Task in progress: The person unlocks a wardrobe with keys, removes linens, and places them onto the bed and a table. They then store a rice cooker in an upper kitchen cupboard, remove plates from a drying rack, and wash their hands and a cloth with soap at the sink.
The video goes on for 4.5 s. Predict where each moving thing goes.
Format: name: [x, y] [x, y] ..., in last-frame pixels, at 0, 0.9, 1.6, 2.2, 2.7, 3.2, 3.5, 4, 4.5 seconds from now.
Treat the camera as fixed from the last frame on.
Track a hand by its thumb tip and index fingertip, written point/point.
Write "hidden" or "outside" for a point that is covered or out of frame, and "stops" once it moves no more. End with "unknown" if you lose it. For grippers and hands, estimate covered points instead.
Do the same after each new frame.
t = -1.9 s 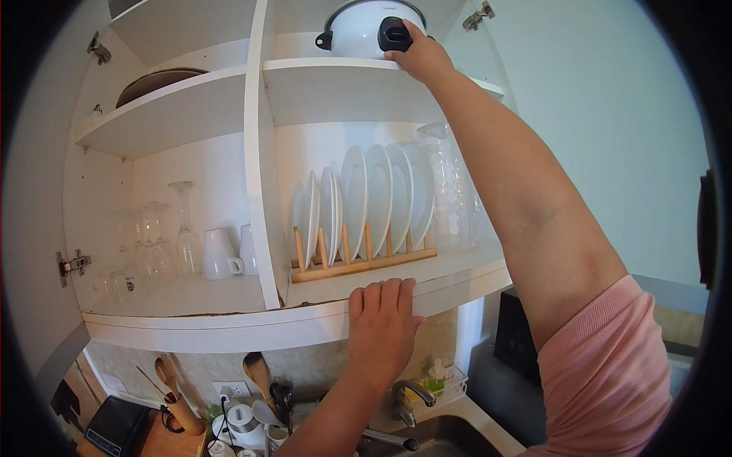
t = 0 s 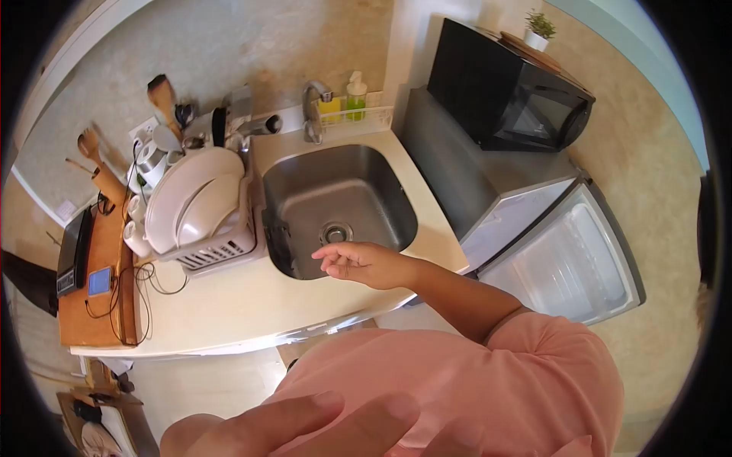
stack of large white plates: [189, 192] [189, 192] [187, 199] [177, 195] [146, 184] [100, 192] [78, 217] [115, 305] [156, 339]
right hand: [330, 274]/[316, 259] [188, 249]/[186, 244] [193, 192]/[209, 164] [171, 137]/[182, 134] [164, 111]/[174, 117] [167, 127]/[179, 125] [175, 157]/[189, 137] [159, 275]/[165, 267] [192, 325]/[190, 318]

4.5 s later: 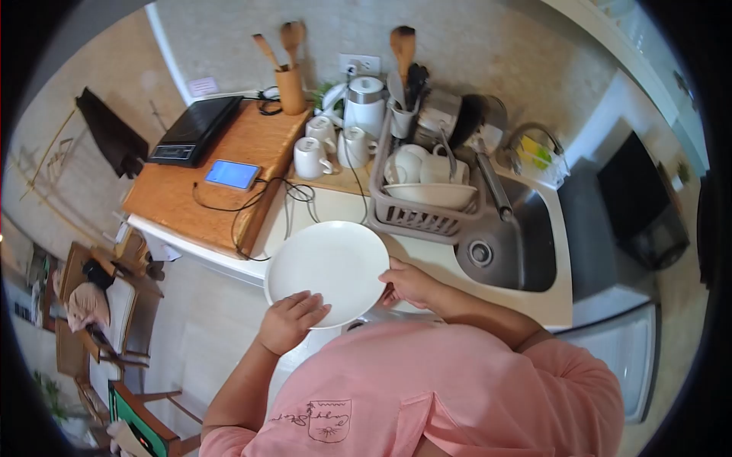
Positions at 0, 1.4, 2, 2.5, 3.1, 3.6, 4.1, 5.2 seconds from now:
stack of large white plates: [327, 273] [319, 251] [325, 244] stops
white kitchen drawer: hidden hidden hidden hidden hidden hidden [182, 301] [185, 250]
right hand: [380, 277]/[370, 268] [375, 272]/[381, 255] [535, 274]/[547, 250] unknown

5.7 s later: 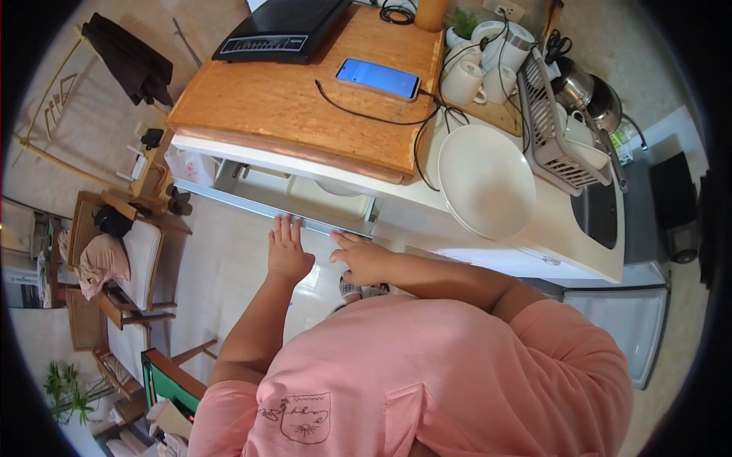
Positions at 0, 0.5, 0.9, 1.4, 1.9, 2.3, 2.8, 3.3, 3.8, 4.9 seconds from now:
white kitchen drawer: [280, 203] [273, 225] [260, 229] [319, 253] stops
left hand: [305, 253]/[296, 219] [288, 283]/[287, 254] [241, 269]/[253, 265] [252, 195]/[259, 188] [261, 212]/[264, 198] [268, 218]/[271, 200] [328, 242]/[336, 232] [534, 341]/[539, 333] [597, 249]/[599, 248] [622, 178]/[618, 176]
right hand: [348, 274]/[336, 261] [329, 268]/[329, 259] [323, 264]/[332, 274] [339, 248]/[331, 243] [332, 251]/[330, 248] [332, 252]/[330, 246] [354, 261]/[354, 252] [528, 331]/[531, 315] [599, 290]/[592, 282] [610, 137]/[604, 129]

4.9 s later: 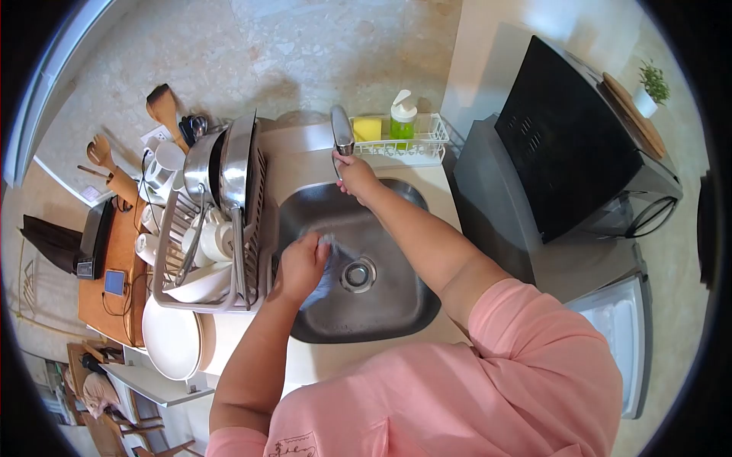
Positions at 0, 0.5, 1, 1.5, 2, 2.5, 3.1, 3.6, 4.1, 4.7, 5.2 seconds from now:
dark gray cloth: [324, 260] [330, 233] [336, 211] [356, 229] [369, 224] [343, 255] [361, 297] [382, 292] [377, 294] stops
green soap pump bottle: [403, 119] [403, 119] [403, 119] [403, 119] [403, 115] [409, 110] [385, 264] [382, 267] stops
left hand: [325, 243]/[323, 242] [360, 222]/[358, 216] [314, 189]/[322, 185] [347, 205]/[359, 208] [360, 203]/[357, 213] [357, 253]/[349, 248] [380, 293]/[383, 287] [384, 274]/[397, 273] [384, 270]/[395, 269] [380, 264]/[392, 266] [377, 261]/[390, 266]
right hand: [338, 162]/[333, 155] [329, 202]/[332, 205] [354, 213]/[355, 214] [337, 199]/[343, 195] [395, 120]/[421, 98] [390, 121]/[411, 99] [378, 273]/[387, 246] [367, 238]/[370, 236] [370, 245]/[371, 244] stops

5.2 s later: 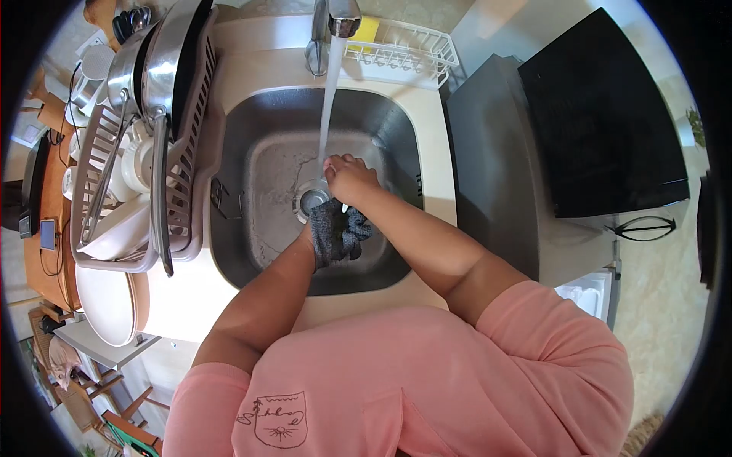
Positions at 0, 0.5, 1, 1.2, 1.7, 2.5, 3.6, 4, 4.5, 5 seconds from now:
dark gray cloth: [337, 232] [340, 231] [337, 234] [317, 236] [320, 171] [313, 199] [270, 223] [267, 230] [282, 208] [277, 217]
left hand: [346, 193]/[361, 201] [349, 196]/[365, 203] [348, 201]/[358, 211] [329, 209]/[332, 219] [326, 124]/[330, 134] [341, 197]/[343, 181] [313, 209]/[308, 179] [310, 220]/[313, 189] [269, 191]/[286, 189] [272, 183]/[297, 187]
right hand: [332, 171]/[336, 165] [332, 171]/[334, 160] [333, 168]/[331, 159] [318, 151]/[311, 146] [313, 142]/[303, 143] [306, 143]/[295, 154] [269, 233]/[267, 209] [274, 216]/[276, 188] [297, 169]/[291, 174] [272, 176]/[269, 178]

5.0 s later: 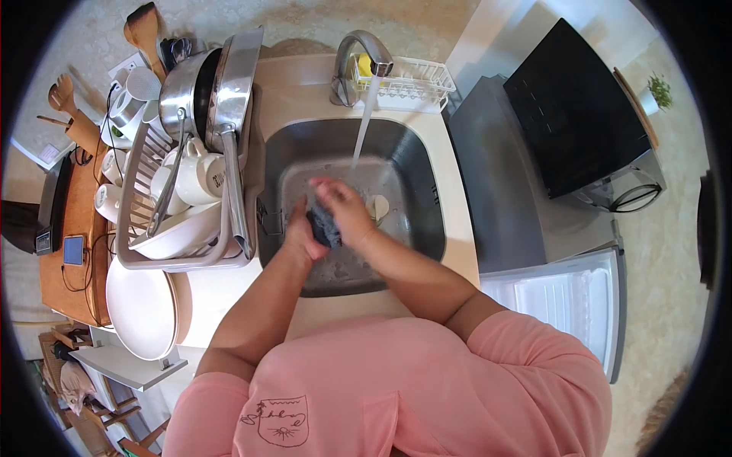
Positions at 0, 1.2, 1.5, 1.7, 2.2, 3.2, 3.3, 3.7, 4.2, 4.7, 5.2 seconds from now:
dark gray cloth: [324, 224] [323, 204] [314, 223] [338, 206] [339, 188] [333, 163] [335, 167] [349, 171] [358, 181] [341, 146] [351, 168]
left hand: [316, 196]/[337, 200] [302, 185]/[301, 194] [307, 197]/[321, 196] [331, 201]/[340, 205] [333, 175]/[338, 182] [315, 136]/[321, 142] [304, 156]/[316, 149] [346, 160]/[356, 164] [357, 165]/[350, 162] [330, 135]/[333, 128] [347, 145]/[358, 149]
right hand: [321, 187]/[318, 190] [337, 189]/[335, 191] [291, 225]/[297, 220] [315, 183]/[330, 188] [335, 148]/[338, 154] [352, 173]/[348, 164] [349, 160]/[342, 152] [338, 145]/[345, 144] [330, 145]/[332, 142] [359, 135]/[346, 146] [341, 148]/[339, 135]

